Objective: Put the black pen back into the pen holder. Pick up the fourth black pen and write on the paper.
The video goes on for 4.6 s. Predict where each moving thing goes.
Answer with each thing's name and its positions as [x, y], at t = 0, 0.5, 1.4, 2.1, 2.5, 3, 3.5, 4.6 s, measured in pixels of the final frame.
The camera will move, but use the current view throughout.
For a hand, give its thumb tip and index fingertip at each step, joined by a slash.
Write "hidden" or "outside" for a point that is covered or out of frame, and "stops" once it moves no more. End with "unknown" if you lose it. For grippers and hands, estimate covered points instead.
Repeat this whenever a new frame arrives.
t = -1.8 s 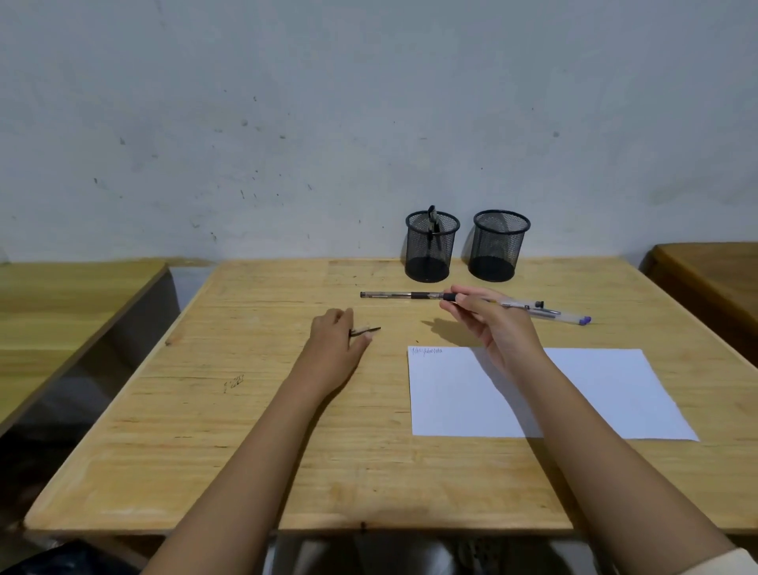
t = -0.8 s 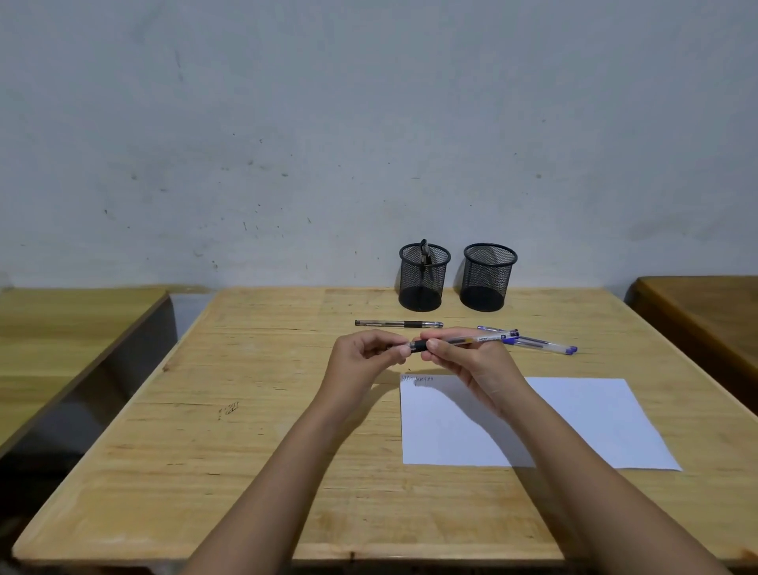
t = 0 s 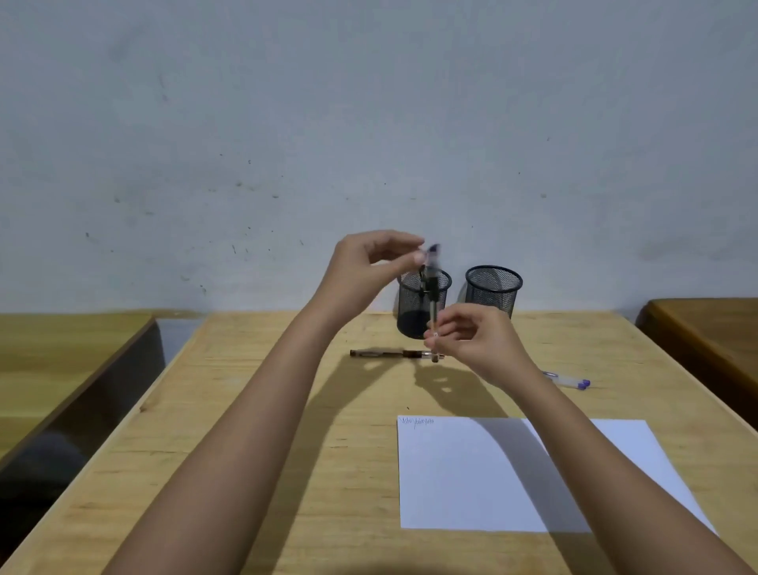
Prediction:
black gel pen: [434, 301] [466, 260] [422, 291] stops
black gel pen: [396, 354] [396, 354] [396, 354] [385, 336] [429, 349] [562, 322] [492, 374] [486, 392]
black pen cap: [432, 257] [485, 251] hidden hidden hidden hidden hidden hidden
black pen cap: [433, 356] [433, 356] [433, 356] [407, 367] [388, 376] [288, 392] [356, 418] [352, 412]
left hand: [422, 260]/[423, 245] [433, 295]/[424, 276] [407, 304]/[389, 279] [348, 381]/[331, 352] [387, 372]/[389, 363] [289, 390]/[295, 390] [357, 414]/[361, 407] [440, 464]/[421, 408]
right hand: [428, 344]/[434, 332] [445, 273]/[450, 264] [453, 287]/[451, 279] [400, 349]/[396, 344] [401, 367]/[413, 354] [526, 326]/[540, 321] [448, 371]/[445, 375] [438, 412]/[455, 413]

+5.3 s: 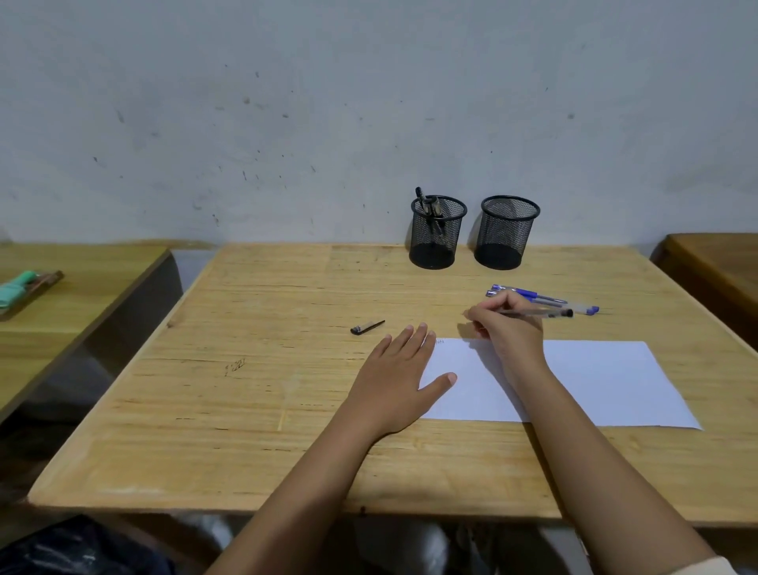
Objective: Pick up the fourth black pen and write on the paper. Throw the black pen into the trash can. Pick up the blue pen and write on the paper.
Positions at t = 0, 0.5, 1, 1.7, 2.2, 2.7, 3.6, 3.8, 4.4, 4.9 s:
black gel pen: [522, 313] [509, 300] [494, 307] [525, 283] outside outside outside outside hidden hidden
black pen cap: [367, 327] [369, 326] [411, 310] [461, 278] [649, 320] outside hidden hidden hidden hidden
left hand: [450, 372]/[433, 326] [367, 319]/[352, 316] [409, 314]/[414, 302] [470, 290]/[471, 275] [640, 327]/[650, 317] outside outside outside outside outside
right hand: [466, 312]/[475, 312] [469, 300]/[470, 293] [453, 312]/[451, 303] [499, 282]/[499, 274] [685, 326]/[685, 310] outside outside outside outside outside

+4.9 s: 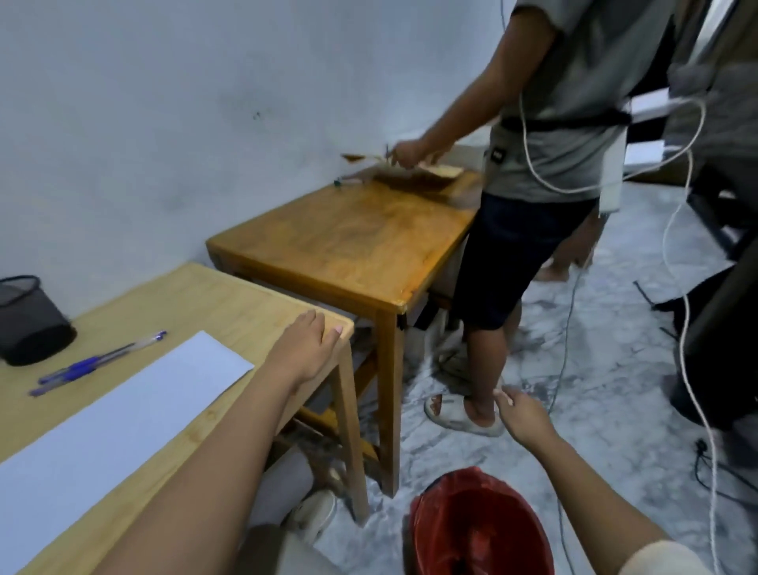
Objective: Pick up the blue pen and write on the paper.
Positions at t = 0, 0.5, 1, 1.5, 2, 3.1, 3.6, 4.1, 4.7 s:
blue gel pen: [98, 366] [98, 366] [98, 366] [131, 363] [129, 362] [42, 366] [32, 376] [141, 320] [119, 359]
blue pen cap: hidden hidden hidden [40, 392] [40, 392] outside outside outside outside
left hand: [339, 325]/[324, 312] [158, 312]/[131, 293] outside outside outside outside outside outside outside
right hand: [497, 389]/[497, 393] [331, 277]/[346, 258] [73, 355]/[88, 335] [55, 387]/[53, 386] [59, 384]/[52, 389] outside outside [51, 345]/[61, 333] [18, 394]/[22, 387]

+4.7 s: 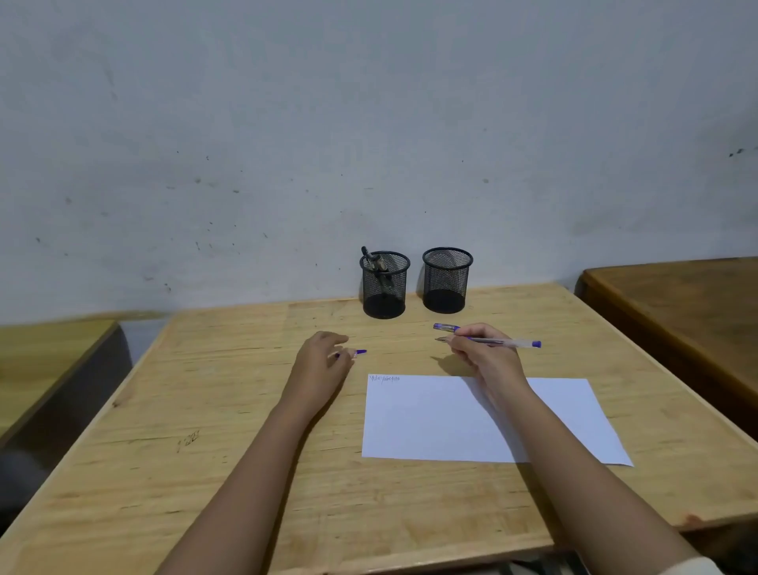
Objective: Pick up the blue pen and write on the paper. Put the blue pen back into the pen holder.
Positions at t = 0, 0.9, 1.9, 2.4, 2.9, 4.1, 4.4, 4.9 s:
blue gel pen: [489, 341] [443, 343] [447, 343] [442, 344] [443, 345] [473, 311] [457, 320] [465, 312]
blue pen cap: [352, 352] [350, 354] [350, 354] [350, 354] [350, 354] [353, 351] [380, 336] [411, 313]
left hand: [352, 350]/[349, 340] [396, 409]/[391, 370] [395, 407]/[390, 367] [395, 406]/[391, 367] [395, 406]/[391, 367] [351, 349]/[348, 354] [381, 346]/[385, 341] [417, 321]/[421, 310]
right hand: [447, 338]/[453, 336] [409, 361]/[426, 358] [414, 359]/[432, 357] [407, 363]/[427, 361] [411, 362]/[429, 360] [442, 315]/[441, 309] [429, 325]/[429, 321] [436, 316]/[436, 307]

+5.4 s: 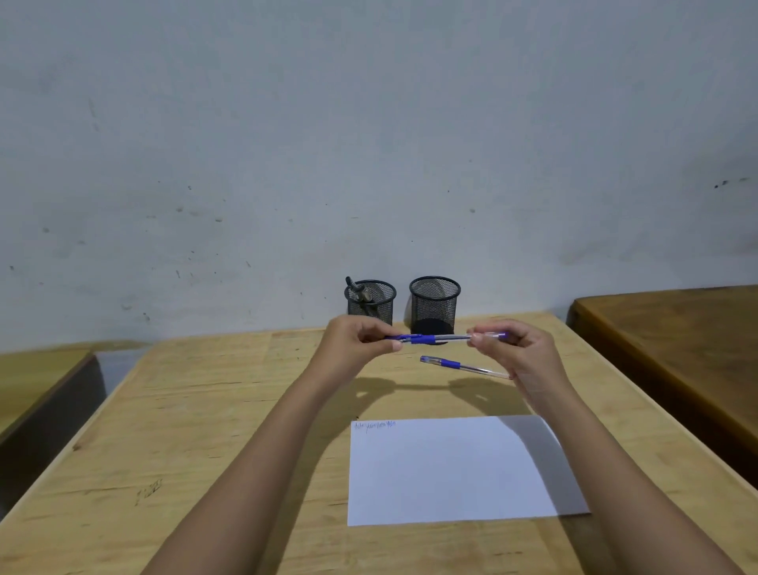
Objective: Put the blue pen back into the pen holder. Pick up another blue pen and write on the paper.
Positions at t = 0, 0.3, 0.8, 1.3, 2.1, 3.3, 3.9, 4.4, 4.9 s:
blue gel pen: [449, 338] [456, 309] [503, 259] [455, 289] [443, 298] stops
blue gel pen: [467, 368] [467, 368] [467, 368] [467, 368] [497, 332] [523, 417] [349, 483] [315, 493] [293, 516]
blue pen cap: [400, 338] [437, 283] [533, 243] [462, 283] hidden hidden hidden hidden hidden
blue pen cap: [431, 359] [431, 359] [431, 359] [431, 359] [429, 364] [231, 358] [326, 401] stops
left hand: [401, 345]/[404, 335] [441, 288]/[441, 272] [442, 299]/[423, 293] [451, 294]/[418, 281] [424, 378]/[413, 365] [235, 365]/[241, 355] [339, 399]/[335, 381] [389, 463]/[384, 413] [388, 464]/[383, 414]
right hand: [472, 341]/[473, 332] [473, 349]/[474, 337] [475, 271]/[481, 269] [444, 285]/[447, 276] [469, 367]/[455, 365] [522, 341]/[529, 341] [408, 386]/[426, 384] [400, 410]/[418, 406] [400, 410]/[420, 408]

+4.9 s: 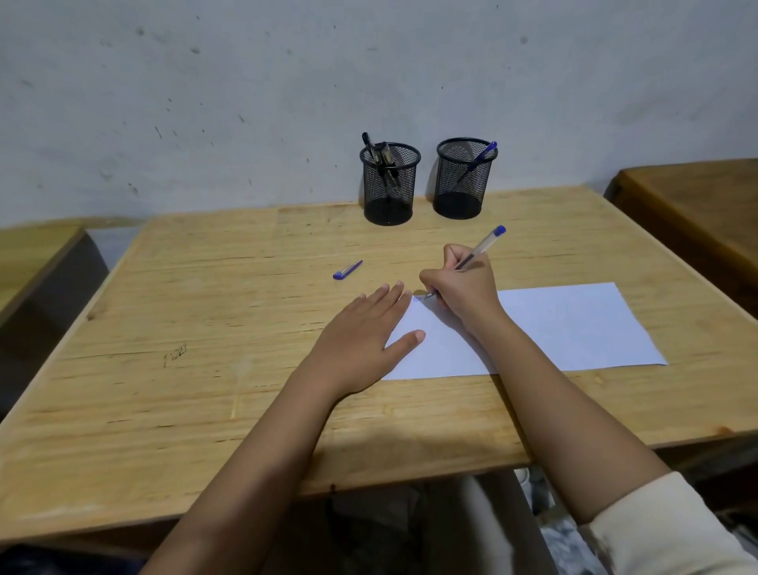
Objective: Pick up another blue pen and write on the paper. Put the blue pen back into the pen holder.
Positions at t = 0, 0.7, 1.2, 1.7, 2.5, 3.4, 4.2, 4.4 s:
blue gel pen: [467, 260] [471, 261] [474, 258] [478, 257] [489, 222] [472, 221] [550, 124] [581, 113]
blue pen cap: [347, 270] [347, 270] [347, 270] [347, 270] [354, 265] [405, 232] [586, 63] [637, 81]
left hand: [418, 330]/[410, 285] [418, 329]/[409, 284] [418, 329]/[410, 285] [417, 329]/[410, 285] [350, 262]/[348, 267] [415, 241]/[412, 230] [486, 108]/[474, 107] [478, 169]/[450, 162]
right hand: [428, 281]/[452, 277] [430, 280]/[449, 276] [432, 279]/[446, 276] [439, 276]/[462, 275] [463, 220]/[449, 212] [453, 226]/[435, 219] [516, 171]/[528, 157] [531, 125]/[543, 121]

